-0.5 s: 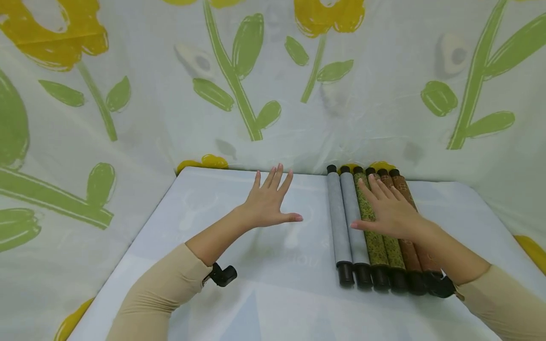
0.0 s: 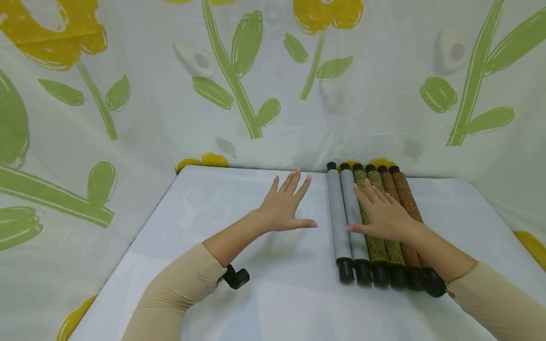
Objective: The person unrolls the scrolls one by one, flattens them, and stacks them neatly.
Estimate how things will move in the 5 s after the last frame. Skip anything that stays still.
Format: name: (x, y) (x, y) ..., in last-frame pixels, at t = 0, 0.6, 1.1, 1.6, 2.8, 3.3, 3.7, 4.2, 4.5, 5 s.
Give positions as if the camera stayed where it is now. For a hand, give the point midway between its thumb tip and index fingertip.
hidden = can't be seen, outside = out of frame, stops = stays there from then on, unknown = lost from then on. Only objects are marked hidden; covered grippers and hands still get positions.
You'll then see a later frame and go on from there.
gray scroll with dark end caps: (346, 217) (346, 217) (346, 217) (346, 217) (347, 217) (345, 217) (343, 216) (340, 215) (337, 214) (329, 213)
right hand: (350, 206) (346, 211) (345, 211) (343, 212) (343, 206) (339, 207) (335, 206) (333, 206) (330, 204) (323, 202)

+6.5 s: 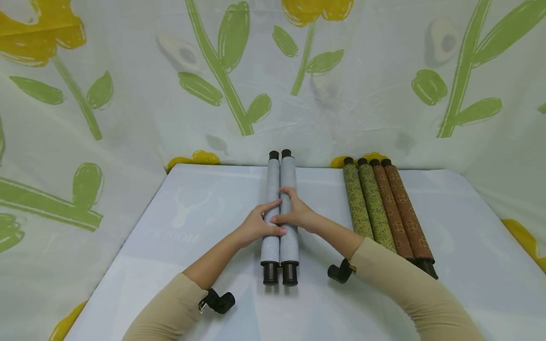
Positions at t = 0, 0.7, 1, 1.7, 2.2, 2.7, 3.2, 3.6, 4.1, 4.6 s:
gray scroll with dark end caps: (280, 213) (259, 215) (255, 215) (254, 217) (255, 216) stops
left hand: (282, 216) (261, 217) (257, 217) (254, 219) (251, 219) (253, 220) (254, 221) (249, 220) (250, 220) (246, 222)
right hand: (274, 203) (255, 206) (251, 207) (252, 210) (257, 211) (260, 209) (261, 211) (266, 212) stops

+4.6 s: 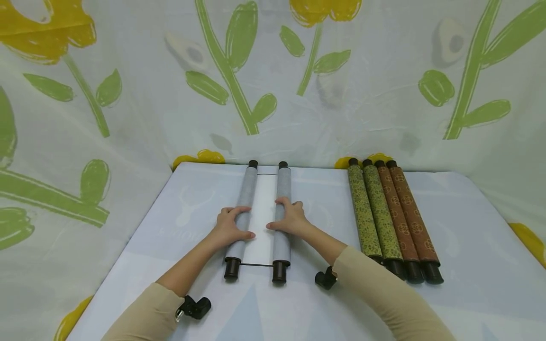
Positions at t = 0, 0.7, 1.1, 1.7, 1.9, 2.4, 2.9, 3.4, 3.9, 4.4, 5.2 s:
left hand: (250, 221) (241, 220) (244, 222) (239, 221) (238, 221) (234, 220) (237, 222) (230, 221) (226, 217) (226, 219) (215, 216)
right hand: (270, 214) (277, 212) (274, 213) (279, 212) (280, 212) (286, 211) (285, 212) (289, 211) (287, 210) (290, 209) (299, 209)

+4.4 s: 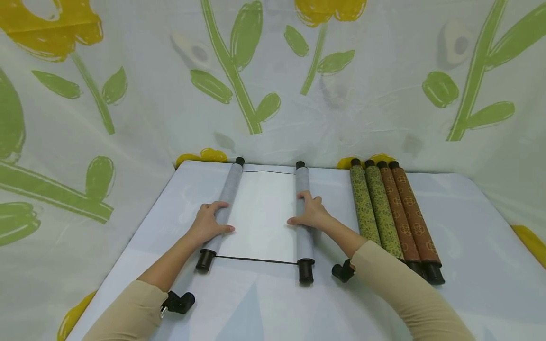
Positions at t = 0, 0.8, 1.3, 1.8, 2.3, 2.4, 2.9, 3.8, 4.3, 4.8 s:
left hand: (228, 217) (218, 214) (217, 217) (210, 216) (205, 214) (205, 214) (207, 219) (201, 219) (194, 214) (190, 214)
right hand: (292, 208) (301, 208) (302, 208) (301, 207) (302, 207) (303, 208) (309, 207) (310, 209) (307, 207) (316, 205)

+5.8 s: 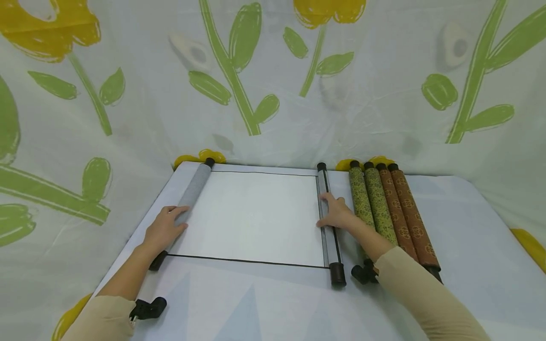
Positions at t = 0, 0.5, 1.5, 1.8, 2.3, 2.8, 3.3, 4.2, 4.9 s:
left hand: (184, 216) (179, 215) (175, 216) (172, 215) (170, 214) (165, 213) stops

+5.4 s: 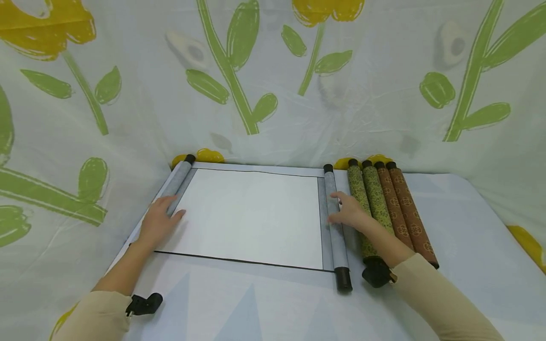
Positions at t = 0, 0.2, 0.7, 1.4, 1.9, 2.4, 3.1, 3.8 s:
left hand: (178, 204) (188, 202) (211, 201) (240, 209) (264, 211) (288, 212) (307, 215) (343, 220)
right hand: (327, 206) (326, 204) (325, 207) (333, 212) (349, 214) (367, 214) (378, 222) (375, 223)

